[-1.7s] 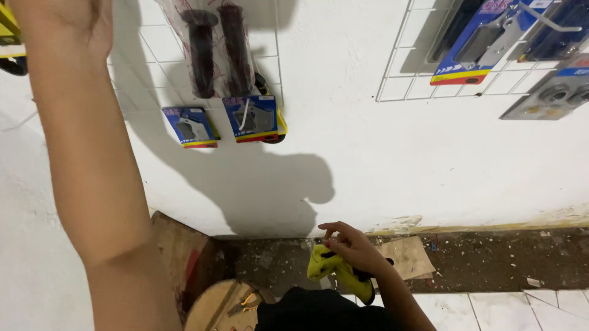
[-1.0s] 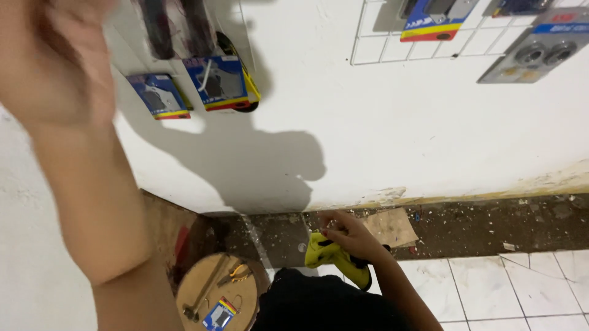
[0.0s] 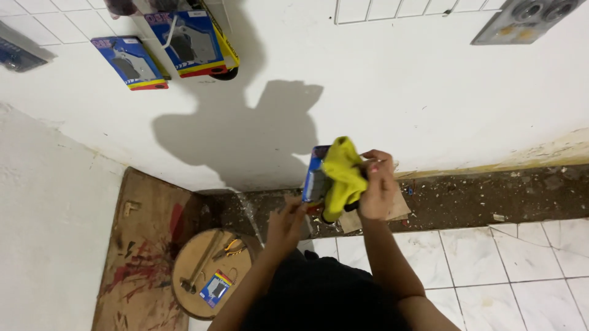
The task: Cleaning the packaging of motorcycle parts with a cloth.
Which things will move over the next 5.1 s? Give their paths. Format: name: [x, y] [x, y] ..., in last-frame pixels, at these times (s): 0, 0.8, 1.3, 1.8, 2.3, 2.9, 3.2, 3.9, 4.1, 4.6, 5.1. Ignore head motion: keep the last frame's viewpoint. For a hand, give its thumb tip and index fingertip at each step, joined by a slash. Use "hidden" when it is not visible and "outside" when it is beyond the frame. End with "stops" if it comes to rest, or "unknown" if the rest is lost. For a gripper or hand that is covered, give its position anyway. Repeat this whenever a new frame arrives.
yellow cleaning cloth: [343, 177] [329, 184] [346, 174] [313, 189] [296, 217] [293, 223] [312, 199] [311, 192] [294, 216] [350, 175] [328, 177]
blue brake pad package: [316, 177] [297, 186] [291, 187] [298, 191] [283, 178] [286, 179] [299, 190] [288, 183] [283, 174] [292, 181] [306, 193]
left hand: [307, 206]/[310, 210] [285, 208]/[291, 187] [273, 197]/[287, 195] [288, 215]/[300, 207] [254, 190]/[290, 165] [263, 191]/[292, 172] [289, 204]/[300, 192] [280, 207]/[284, 195] [247, 196]/[292, 175] [251, 178]/[296, 177] [290, 200]/[306, 203]
right hand: [373, 161]/[361, 175] [324, 185]/[332, 159] [343, 173]/[351, 156] [311, 193]/[311, 176] [283, 229]/[289, 209] [295, 230]/[295, 204] [299, 205]/[314, 183] [303, 194]/[313, 176] [288, 217]/[295, 201] [350, 166]/[356, 153] [333, 180]/[323, 169]

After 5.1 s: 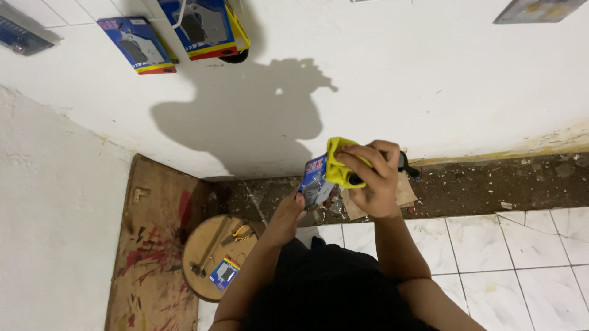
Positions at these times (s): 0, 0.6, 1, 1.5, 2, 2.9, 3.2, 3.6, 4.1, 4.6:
yellow cleaning cloth: [341, 165] [334, 176] [349, 174] [331, 183] [366, 167] [325, 189] [316, 189] [313, 193] [316, 193] [318, 197]
blue brake pad package: [316, 181] [306, 174] [313, 167] [323, 159] [315, 177] [317, 152] [311, 150] [306, 151] [306, 153] [296, 155]
left hand: [300, 188]/[316, 192] [285, 185]/[298, 188] [294, 181]/[301, 183] [310, 185]/[322, 166] [285, 171]/[318, 174] [299, 162]/[312, 150] [294, 161]/[311, 155] [282, 163]/[316, 153] [279, 163]/[317, 153] [262, 173]/[311, 159]
right hand: [347, 168]/[337, 157] [339, 176]/[331, 164] [338, 182]/[333, 170] [331, 185]/[329, 167] [367, 159]/[368, 144] [325, 193]/[323, 173] [313, 190]/[318, 175] [310, 193]/[313, 179] [310, 193]/[314, 178] [312, 196]/[319, 178]

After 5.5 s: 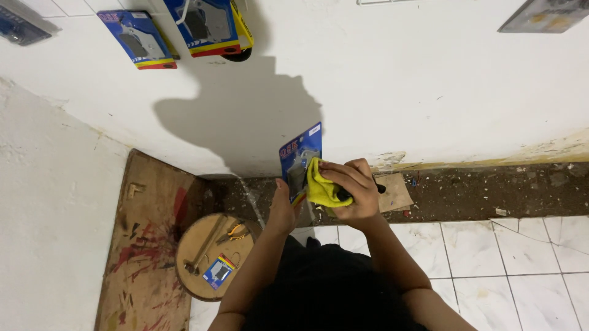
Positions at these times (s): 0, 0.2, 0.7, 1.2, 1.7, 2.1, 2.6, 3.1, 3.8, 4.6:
yellow cleaning cloth: [323, 187] [320, 192] [322, 187] [321, 184] [321, 187] [323, 186] [323, 191] [327, 180] [310, 170] [301, 177]
blue brake pad package: [300, 163] [298, 156] [299, 155] [297, 155] [298, 158] [299, 158] [298, 156] [298, 153] [293, 158] [279, 160]
left hand: [277, 170]/[295, 177] [279, 164]/[301, 164] [276, 170]/[296, 166] [272, 161]/[300, 163] [274, 167]/[301, 168] [275, 168]/[302, 166] [272, 154]/[306, 152] [270, 158]/[298, 160] [281, 186]/[274, 166] [257, 170]/[284, 152]
right hand: [320, 194]/[320, 174] [314, 195]/[317, 179] [315, 190]/[319, 173] [314, 188]/[317, 170] [315, 193]/[319, 172] [314, 190]/[319, 172] [313, 195]/[318, 176] [319, 180]/[324, 164] [305, 171]/[307, 151] [299, 173]/[299, 155]

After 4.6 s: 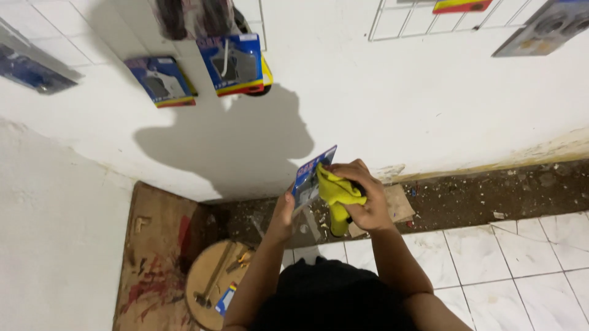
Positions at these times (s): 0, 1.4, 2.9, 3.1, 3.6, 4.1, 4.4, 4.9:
yellow cleaning cloth: [338, 193] [363, 191] [338, 189] [325, 206] [327, 200] [331, 198] [338, 188] [344, 195]
left hand: [292, 190]/[312, 171] [272, 183]/[294, 171] [305, 184]/[309, 164] [301, 187]/[302, 171] [310, 193]/[310, 171] [305, 193]/[311, 170] [304, 194]/[310, 178] [277, 191]/[295, 182]
right hand: [334, 190]/[334, 173] [360, 189]/[356, 167] [327, 188]/[329, 170] [323, 210]/[317, 191] [322, 205]/[320, 186] [324, 202]/[322, 185] [328, 189]/[330, 172] [338, 192]/[338, 176]

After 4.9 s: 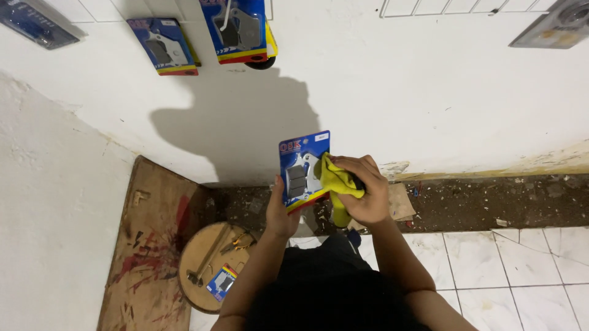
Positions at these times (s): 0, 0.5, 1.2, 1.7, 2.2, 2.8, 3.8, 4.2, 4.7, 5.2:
yellow cleaning cloth: [340, 184] [348, 178] [335, 195] [336, 192] [319, 210] [327, 199] [331, 194] [335, 192] [336, 200] [360, 191]
blue brake pad package: [305, 171] [300, 166] [298, 164] [296, 164] [293, 158] [287, 161] [288, 161] [290, 168] [299, 163] [303, 165]
left hand: [274, 175]/[293, 168] [284, 174]/[294, 173] [282, 173]/[289, 174] [281, 171]/[290, 170] [286, 178]/[287, 169] [281, 182]/[285, 173] [294, 192]/[288, 179] [300, 198]/[293, 187] [318, 193]/[302, 174] [315, 194]/[306, 180]
right hand: [334, 180]/[335, 164] [340, 176]/[341, 159] [331, 196]/[326, 182] [332, 193]/[328, 180] [311, 214]/[310, 201] [315, 207]/[317, 193] [319, 195]/[324, 179] [331, 195]/[333, 180] [325, 199]/[333, 187] [355, 189]/[360, 173]

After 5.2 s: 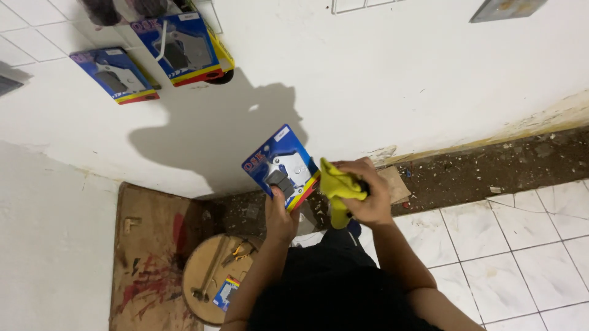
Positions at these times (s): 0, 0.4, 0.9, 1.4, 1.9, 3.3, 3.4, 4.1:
yellow cleaning cloth: [340, 188] [324, 189] [323, 194] [317, 194] [323, 184] [315, 222] [317, 217] [366, 192]
blue brake pad package: [282, 168] [291, 166] [290, 172] [294, 171] [301, 178] [287, 171] [290, 170] [307, 196]
left hand: [298, 195]/[287, 183] [289, 190]/[292, 180] [293, 190]/[299, 179] [293, 192]/[296, 178] [280, 189]/[304, 176] [278, 189]/[286, 162] [281, 188]/[289, 162] [279, 187]/[312, 190]
right hand: [334, 186]/[337, 169] [319, 195]/[320, 176] [316, 199]/[315, 180] [309, 201]/[311, 181] [316, 188]/[316, 171] [309, 223]/[302, 204] [311, 221]/[303, 201] [359, 186]/[345, 170]

